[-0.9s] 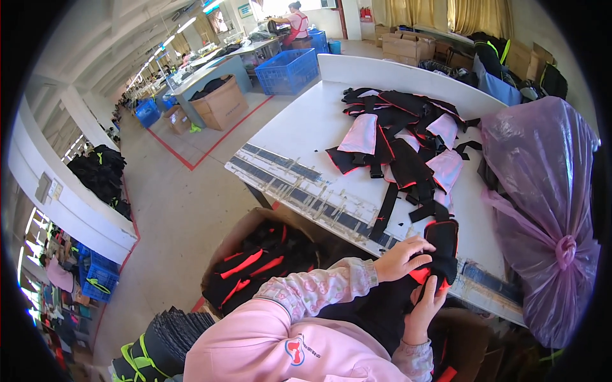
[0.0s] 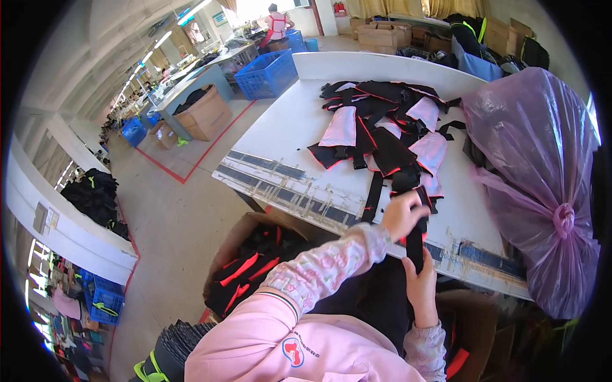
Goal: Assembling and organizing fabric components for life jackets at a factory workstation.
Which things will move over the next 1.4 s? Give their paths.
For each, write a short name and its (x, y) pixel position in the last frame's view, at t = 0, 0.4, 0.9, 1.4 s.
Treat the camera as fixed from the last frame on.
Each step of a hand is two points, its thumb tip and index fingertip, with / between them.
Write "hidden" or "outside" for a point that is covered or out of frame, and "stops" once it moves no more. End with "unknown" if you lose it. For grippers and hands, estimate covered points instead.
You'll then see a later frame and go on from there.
black fabric piece with red trim and strap: (413, 218) (410, 198) (429, 317) hidden
left hand: (428, 211)/(418, 209) (405, 162)/(393, 161) (400, 161)/(393, 157) (352, 124)/(340, 113)
right hand: (407, 260)/(423, 250) (405, 278)/(399, 286) outside (460, 235)/(461, 226)

